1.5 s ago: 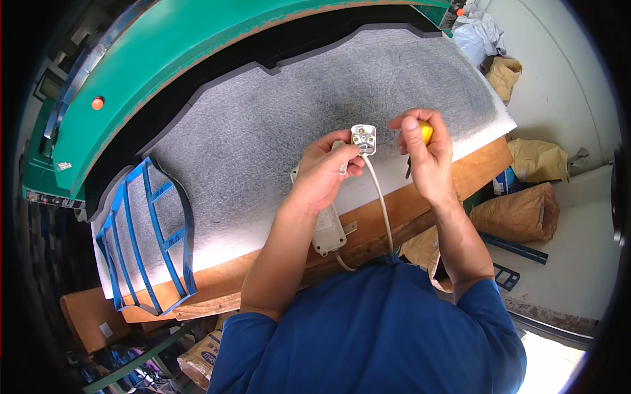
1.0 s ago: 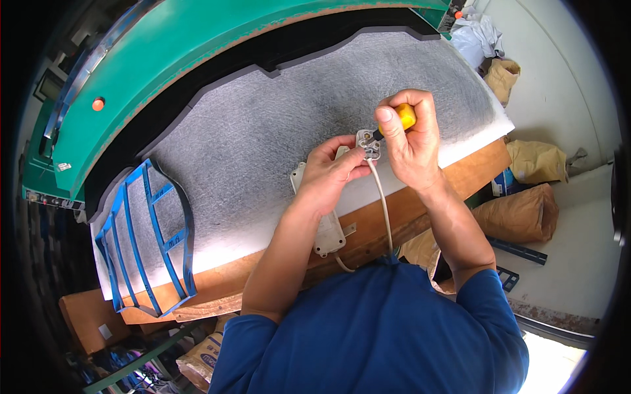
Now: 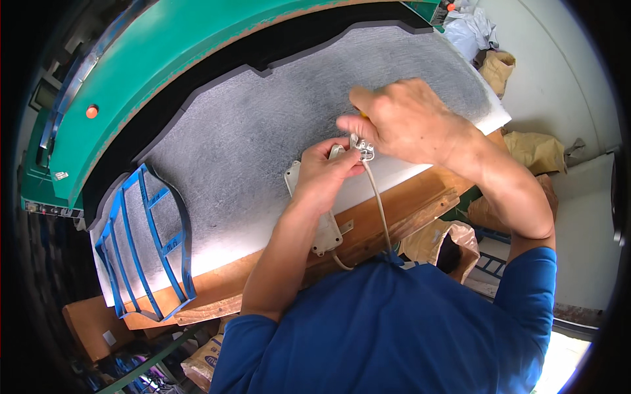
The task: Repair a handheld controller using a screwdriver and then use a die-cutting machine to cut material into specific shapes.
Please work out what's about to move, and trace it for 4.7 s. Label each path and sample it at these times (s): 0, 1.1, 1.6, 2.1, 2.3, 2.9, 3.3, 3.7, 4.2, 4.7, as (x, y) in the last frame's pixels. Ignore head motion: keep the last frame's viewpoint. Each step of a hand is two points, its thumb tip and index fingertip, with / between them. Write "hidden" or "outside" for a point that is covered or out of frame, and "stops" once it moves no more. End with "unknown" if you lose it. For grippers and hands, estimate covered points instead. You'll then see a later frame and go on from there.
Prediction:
yellow-handled screwdriver: (364, 115) (357, 120) (381, 115) (393, 146) (397, 141) (392, 138) (390, 135) (395, 136) (396, 144) (402, 136)
white plug cover: (336, 152) (340, 162) stops
left hand: (358, 147)/(359, 144) (353, 141)/(361, 142) (352, 142)/(359, 142) (352, 143)/(359, 141) (352, 142)/(360, 141) (351, 142)/(362, 143) (350, 142)/(362, 144) stops
right hand: (370, 127)/(371, 113) (352, 129)/(342, 112) (371, 136)/(368, 118) (384, 151)/(386, 141) (388, 153)/(389, 142) (385, 154)/(383, 140) (380, 149)/(383, 132) (388, 152)/(386, 141) (391, 160)/(389, 152) (390, 154)/(388, 143)

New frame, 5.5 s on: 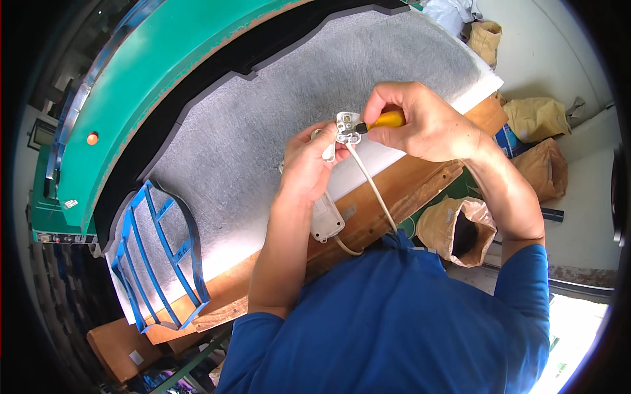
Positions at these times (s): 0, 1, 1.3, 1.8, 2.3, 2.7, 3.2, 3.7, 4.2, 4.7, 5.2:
yellow-handled screwdriver: (385, 120) (383, 129) (380, 122) (377, 121) (369, 104) (363, 114) (362, 108) (363, 114) (360, 107) (357, 109) (363, 107)
white plug cover: (326, 147) (322, 144) stops
right hand: (376, 136)/(373, 126) (378, 140)/(376, 121) (373, 135)/(371, 118) (372, 132)/(364, 113) (363, 119)/(358, 101) (354, 128)/(358, 110) (357, 123)/(372, 96) (363, 123)/(368, 106) (355, 115)/(357, 100) (340, 123)/(357, 102) (333, 115)/(366, 101)

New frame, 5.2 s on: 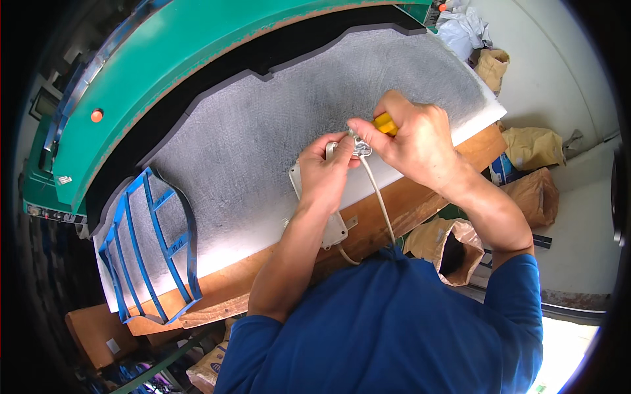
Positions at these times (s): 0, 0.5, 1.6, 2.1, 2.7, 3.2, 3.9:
yellow-handled screwdriver: (384, 124) (404, 169) (406, 176) (406, 174) (414, 178) (413, 179) (418, 176)
white three-pin plug with cord: (360, 144) (364, 136) (368, 138) (377, 142) (393, 155) (382, 142) (386, 140)
white plug cover: (331, 151) (338, 152) (340, 153) (348, 158) (361, 167) (353, 157) (358, 155)
left hand: (349, 137)/(351, 137) (350, 136)/(352, 131) (366, 140)/(358, 139) (374, 153)/(367, 144) (385, 169)/(384, 153) (376, 149)/(373, 143) (380, 147)/(376, 140)
right hand: (355, 128)/(386, 119) (383, 170)/(380, 164) (383, 177)/(377, 172) (384, 176)/(381, 166) (391, 177)/(390, 168) (391, 184)/(387, 172) (395, 179)/(393, 165)

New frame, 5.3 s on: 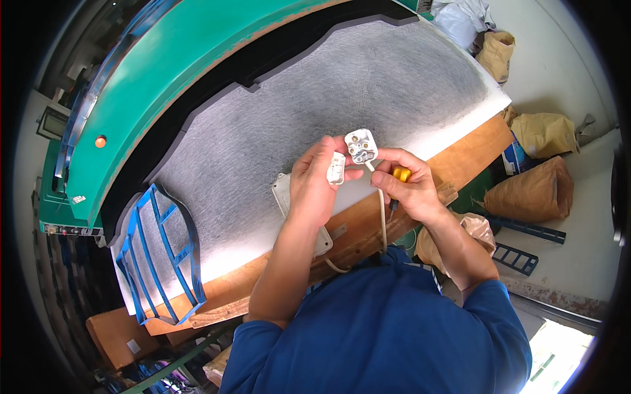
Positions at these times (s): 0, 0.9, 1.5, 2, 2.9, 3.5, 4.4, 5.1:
yellow-handled screwdriver: (400, 176) (380, 192) (364, 207) (373, 176) (365, 172) (379, 167) (384, 167) (391, 178)
white three-pin plug with cord: (361, 146) (337, 160) (331, 164) (333, 177) (333, 179) (340, 174) (337, 174) (343, 183)
white plug cover: (336, 168) (326, 165) (324, 169) (325, 175) (325, 173) (327, 174) (330, 174) (335, 182)
left hand: (326, 139)/(347, 141) (291, 139)/(331, 126) (306, 141)/(331, 125) (322, 168)/(329, 124) (325, 167)/(331, 127) (333, 157)/(337, 128) (323, 149)/(343, 129) (320, 155)/(350, 138)
right hand: (374, 179)/(370, 154) (356, 191)/(347, 168) (352, 196)/(338, 176) (373, 185)/(369, 150) (353, 178)/(355, 153) (372, 176)/(372, 158) (376, 167)/(375, 144) (377, 180)/(379, 153)

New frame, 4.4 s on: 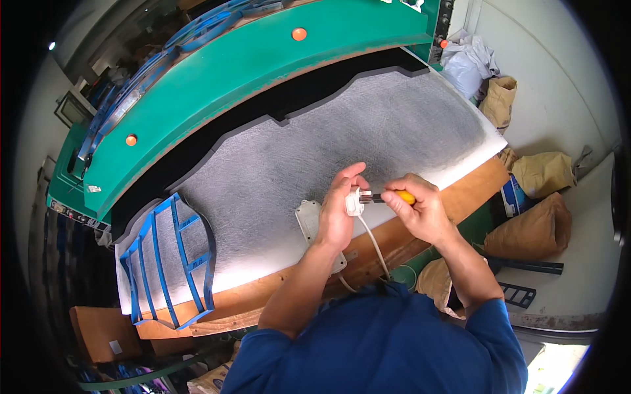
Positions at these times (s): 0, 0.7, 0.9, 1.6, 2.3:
yellow-handled screwdriver: (396, 197) (401, 206) (394, 212) (377, 218) (341, 243)
white three-pin plug with cord: (356, 202) (362, 209) (359, 211) (349, 215) (308, 240)
white plug cover: (350, 202) (355, 208) (352, 210) (341, 214) (305, 236)
left hand: (347, 179)/(363, 166) (346, 184)/(370, 172) (340, 184)/(366, 174) (332, 189)/(357, 180) (299, 224)/(302, 206)
right hand: (390, 196)/(390, 178) (390, 207)/(392, 185) (387, 221)/(388, 197) (366, 224)/(381, 213) (332, 245)/(340, 233)

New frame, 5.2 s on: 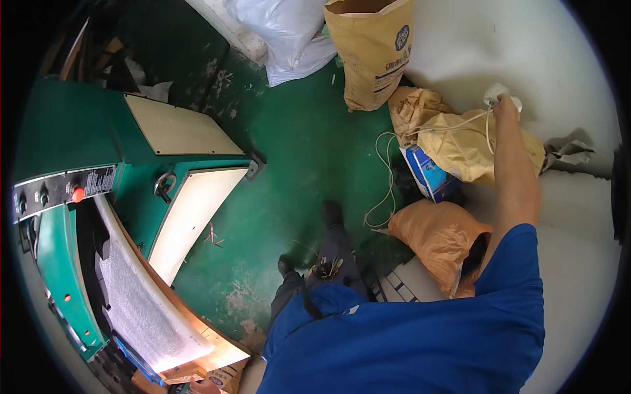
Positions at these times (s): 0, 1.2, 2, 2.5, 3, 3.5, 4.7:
yellow-handled screwdriver: hidden (418, 120) (67, 326) (39, 245) (53, 302) stops
blue steel cutting die: (138, 361) (138, 361) (138, 361) (138, 361) (138, 361) (142, 358) (63, 319)
left hand: (203, 376)/(195, 372) (200, 370)/(188, 366) (211, 388)/(204, 388) (195, 390)/(189, 390) (155, 371)/(150, 372) (158, 362)/(156, 362) (68, 326)/(66, 320)
right hand: (505, 89)/(503, 98) (422, 110)/(420, 107) (68, 323)/(63, 323) (38, 247)/(35, 243) (75, 314)/(71, 312) (150, 359)/(146, 353) (55, 314)/(56, 309)

